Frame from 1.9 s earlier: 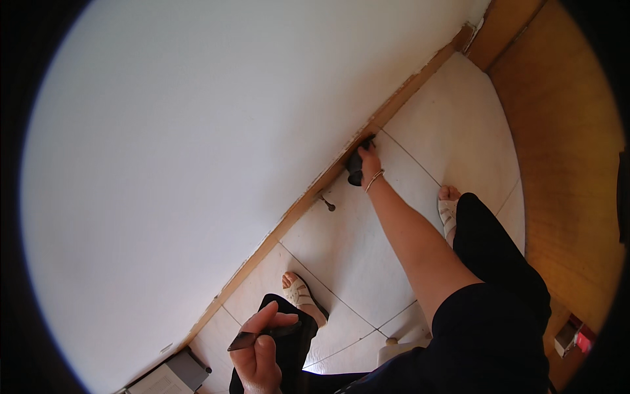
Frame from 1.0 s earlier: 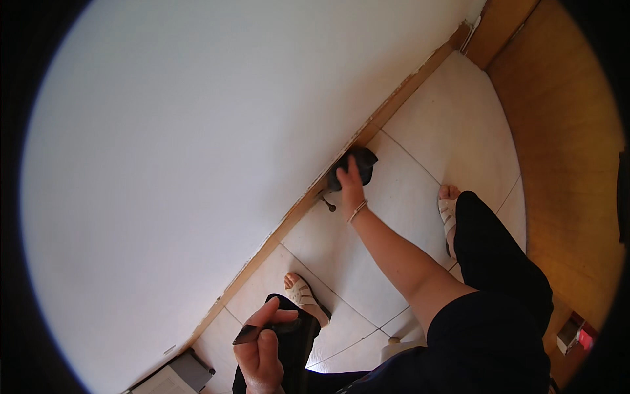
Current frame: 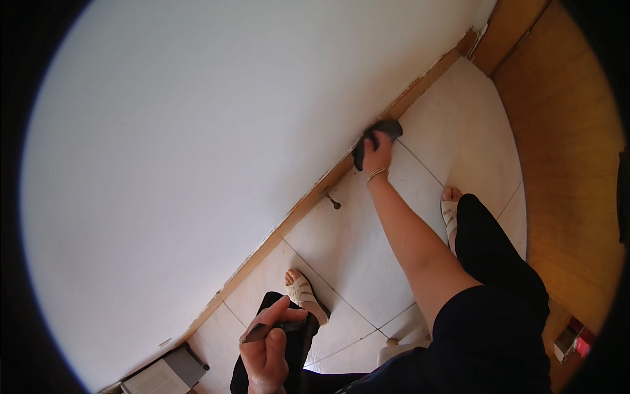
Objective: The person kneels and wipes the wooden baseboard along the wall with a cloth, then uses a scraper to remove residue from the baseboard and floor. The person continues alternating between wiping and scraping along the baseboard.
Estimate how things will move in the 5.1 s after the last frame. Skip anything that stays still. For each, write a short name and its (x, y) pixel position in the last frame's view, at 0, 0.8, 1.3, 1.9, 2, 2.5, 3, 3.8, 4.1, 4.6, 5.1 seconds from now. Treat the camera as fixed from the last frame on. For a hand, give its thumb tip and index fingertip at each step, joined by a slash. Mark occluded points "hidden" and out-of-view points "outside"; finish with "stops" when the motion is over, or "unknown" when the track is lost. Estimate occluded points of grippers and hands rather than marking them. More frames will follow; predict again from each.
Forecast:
dark grey and yellow cloth: (375, 140) (406, 98) (364, 146) (419, 89) (398, 106) (325, 193) (318, 213) (351, 176) (347, 177) (358, 168) (369, 158)
black-handled metal scraper: (256, 326) (246, 330) (255, 330) (236, 323) (232, 340) outside outside (209, 368) (207, 356) (202, 348) (208, 341)
right hand: (365, 142)/(373, 133) (411, 88)/(417, 84) (365, 139)/(371, 131) (417, 87)/(424, 81) (397, 104)/(405, 97) (317, 191)/(324, 182) (343, 187)/(346, 180) (338, 181)/(340, 172) (342, 177)/(349, 162) (348, 176)/(359, 157) (357, 165)/(370, 144)

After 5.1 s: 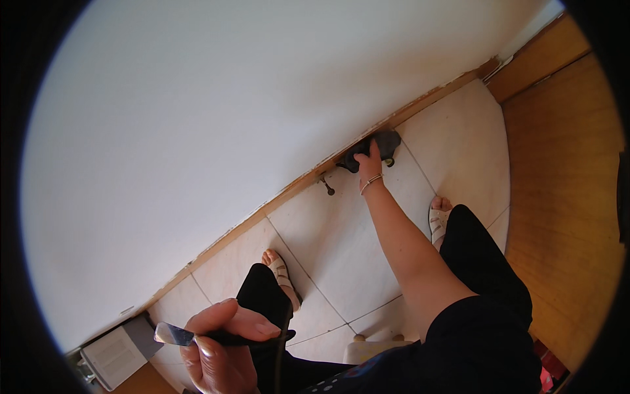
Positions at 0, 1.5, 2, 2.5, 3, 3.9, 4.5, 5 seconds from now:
dark grey and yellow cloth: (371, 150) outside outside outside outside hidden hidden hidden
black-handled metal scraper: (209, 338) (402, 337) (411, 362) (347, 344) (401, 382) (483, 316) (522, 319) (518, 286)
left hand: (196, 361)/(233, 308) (402, 346)/(426, 322) (416, 368)/(432, 346) (347, 338)/(360, 343) (413, 384)/(410, 375) (501, 307)/(485, 315) (527, 321)/(520, 321) (525, 289)/(518, 288)
right hand: (357, 154)/(372, 137) (393, 346)/(392, 333) (425, 361)/(435, 350) (497, 330)/(501, 324) (528, 293)/(523, 287) (515, 318)/(497, 310) (518, 358)/(507, 348) (520, 360)/(514, 348)

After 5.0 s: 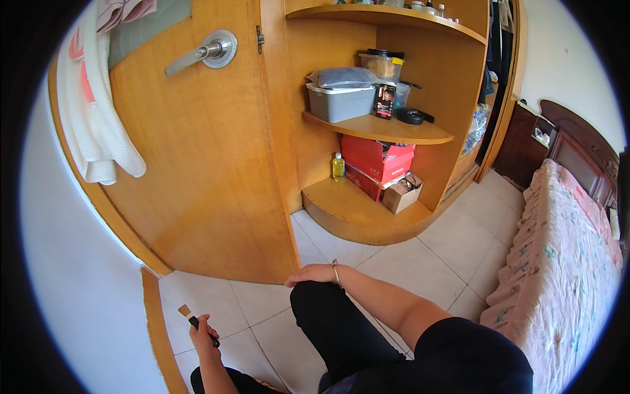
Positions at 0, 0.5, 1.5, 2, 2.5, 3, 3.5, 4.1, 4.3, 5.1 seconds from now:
black-handled metal scraper: (197, 324) (197, 318) (199, 317) (200, 316) (198, 317) (245, 298) (246, 302) (235, 291) (235, 259) (264, 185)
wooden door with metal handle: (202, 153) (202, 153) (202, 153) (202, 153) (202, 153) (202, 153) (202, 153) (202, 153) (202, 153) (192, 136)
left hand: (202, 316)/(206, 319) (199, 309)/(206, 315) (202, 308)/(210, 317) (202, 307)/(210, 316) (200, 308)/(209, 317) (247, 293)/(258, 295) (232, 290)/(244, 287) (230, 281)/(242, 277) (243, 251)/(254, 250) (275, 181)/(277, 180)
right hand: (291, 279)/(288, 287) (299, 275)/(304, 284) (291, 270)/(299, 270) (298, 281)/(304, 274) (295, 276)/(299, 278) (268, 282)/(268, 289) (260, 285)/(246, 292) (263, 284)/(255, 297) (304, 250)/(295, 256) (405, 111)/(405, 112)

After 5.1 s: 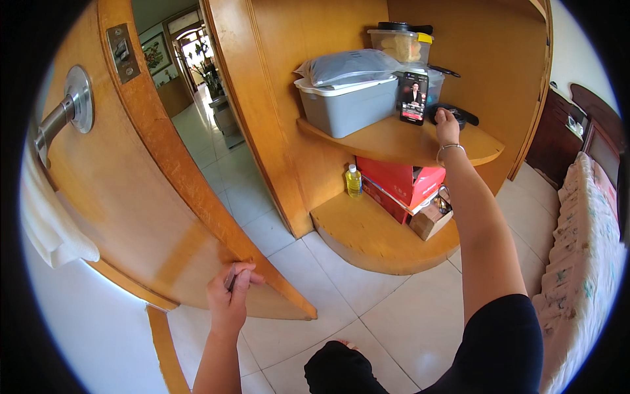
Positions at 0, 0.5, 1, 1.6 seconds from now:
black-handled metal scraper: (231, 281) (249, 264) (220, 332) outside
wooden door with metal handle: (138, 202) (175, 173) (187, 176) (187, 176)
black smartphone: (413, 98) (413, 97) (421, 101) (256, 315)
left hand: (246, 272)/(251, 267) (258, 258)/(262, 253) (228, 326)/(232, 322) outside
right hand: (439, 110)/(438, 109) (431, 102)/(425, 101) (433, 109)/(432, 107) (339, 227)/(327, 220)

